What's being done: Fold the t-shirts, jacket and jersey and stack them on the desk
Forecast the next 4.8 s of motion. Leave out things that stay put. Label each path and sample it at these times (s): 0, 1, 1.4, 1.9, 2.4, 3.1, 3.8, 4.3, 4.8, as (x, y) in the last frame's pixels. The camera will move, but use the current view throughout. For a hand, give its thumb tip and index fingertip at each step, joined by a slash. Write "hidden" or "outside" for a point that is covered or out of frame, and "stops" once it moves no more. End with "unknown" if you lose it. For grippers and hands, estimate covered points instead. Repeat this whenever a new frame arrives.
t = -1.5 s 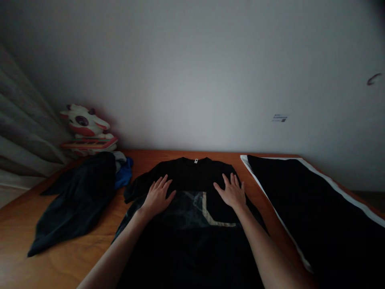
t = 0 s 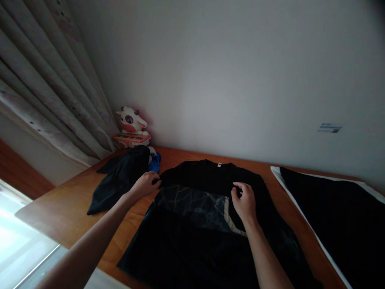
black t-shirt with grey chest pattern: (205, 223) (205, 223) (205, 226) (203, 227) (205, 226) (210, 222) stops
left hand: (160, 180)/(160, 182) (177, 146)/(177, 148) (178, 199)/(184, 189) (171, 194)/(178, 186) (172, 192)/(177, 187) (183, 162)/(182, 162) (189, 160)/(191, 160) (195, 166)/(195, 164) (202, 168)/(201, 162)
right hand: (234, 188)/(233, 184) (234, 188)/(233, 184) (230, 189)/(228, 185) (221, 188)/(220, 188) (205, 176)/(207, 178) (203, 182)/(198, 180) (204, 184)/(200, 181) (205, 184)/(201, 180) (207, 184)/(206, 179)

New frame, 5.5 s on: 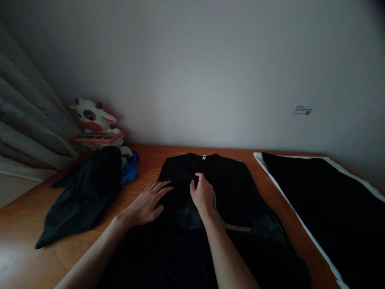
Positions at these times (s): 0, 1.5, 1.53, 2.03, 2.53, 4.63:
black t-shirt with grey chest pattern: (199, 221) (200, 224) (200, 224) (200, 224) (200, 224) (202, 233)
left hand: (159, 204)/(174, 188) (191, 192)/(190, 179) (191, 192)/(190, 179) (187, 189)/(187, 178) (188, 189)/(188, 178) (121, 262)/(109, 257)
right hand: (195, 181)/(195, 175) (214, 190)/(219, 178) (214, 190)/(219, 178) (225, 187)/(225, 180) (221, 190)/(226, 179) (313, 288)/outside

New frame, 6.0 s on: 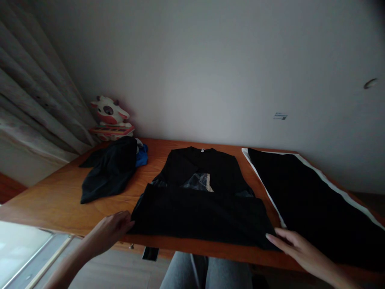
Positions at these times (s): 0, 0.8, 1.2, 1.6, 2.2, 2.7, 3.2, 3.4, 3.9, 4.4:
black t-shirt with grey chest pattern: (197, 199) (199, 205) (201, 201) (200, 180) (200, 199) (199, 213) (202, 207) (201, 207) (202, 203) (201, 201)
left hand: (135, 221)/(123, 229) (144, 199)/(134, 204) (150, 176)/(145, 177) (151, 160)/(147, 160) (148, 200)/(150, 197) unknown
right hand: (270, 237)/(269, 234) (266, 215)/(267, 220) (268, 195)/(268, 202) (263, 179)/(263, 179) (256, 212)/(255, 213) (255, 175)/(256, 180) (248, 171)/(250, 172) (246, 167)/(248, 168) (255, 185)/(258, 186) (271, 226)/(276, 236)

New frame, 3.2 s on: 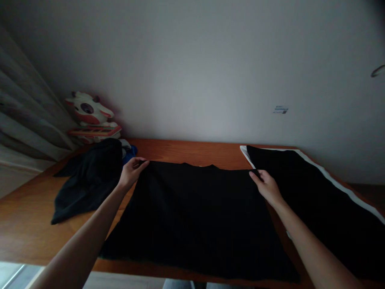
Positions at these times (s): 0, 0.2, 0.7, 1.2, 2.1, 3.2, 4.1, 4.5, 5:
left hand: (150, 163)/(146, 162) (155, 161)/(150, 160) (143, 180)/(139, 178) (121, 226)/(117, 219) (118, 230)/(116, 224) (190, 212)/(193, 195) (196, 180)/(196, 170) (173, 174)/(170, 164) (162, 170)/(160, 164)
right hand: (248, 173)/(250, 173) (246, 168)/(248, 168) (257, 189)/(260, 188) (278, 239)/(283, 248) (282, 244)/(282, 240) (204, 212)/(203, 194) (196, 184)/(192, 172) (223, 175)/(228, 167) (232, 175)/(236, 167)

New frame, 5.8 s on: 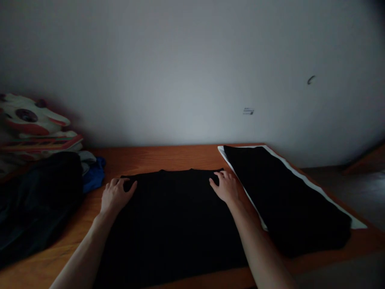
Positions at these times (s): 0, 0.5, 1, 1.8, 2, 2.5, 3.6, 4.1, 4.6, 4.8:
black t-shirt with grey chest pattern: (176, 223) (181, 239) (212, 237) (357, 203) (207, 179) stops
black garment with white logo: (37, 202) (37, 202) (37, 202) (37, 202) (37, 202) (37, 202) (37, 202) (29, 211) (78, 198) (95, 204)
left hand: (135, 182)/(128, 181) (132, 197)/(131, 194) unknown
right hand: (212, 179)/(215, 173) (222, 196)/(223, 190) (248, 211)/(242, 208) (326, 209)/(327, 205) (277, 209)/(276, 201) (206, 196)/(206, 197) (183, 189)/(187, 189) (182, 190)/(186, 189) (179, 193)/(184, 186) (176, 194)/(179, 191)

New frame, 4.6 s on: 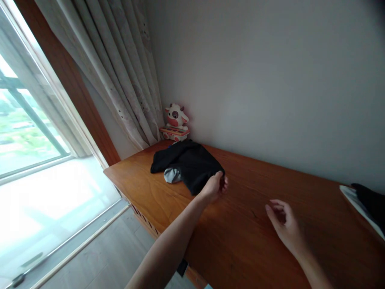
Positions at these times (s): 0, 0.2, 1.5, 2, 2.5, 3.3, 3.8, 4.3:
black garment with white logo: (192, 165) (203, 173) (253, 197) (276, 199) (305, 203) (266, 199) (264, 195) (270, 197)
light grey garment: (173, 175) (173, 175) (173, 175) (201, 166) (179, 162) stops
blue garment: (192, 157) (192, 157) (192, 157) (192, 157) (163, 157) (199, 157) stops
left hand: (222, 170)/(225, 183) (261, 222)/(246, 234) (238, 200)/(243, 193) (242, 198)/(242, 191) (197, 175)/(192, 172) (250, 196)/(247, 195) (215, 170)/(211, 164) (234, 196)/(241, 200)
right hand: (267, 207)/(270, 204) (265, 206)/(263, 205) (267, 215)/(278, 201) unknown

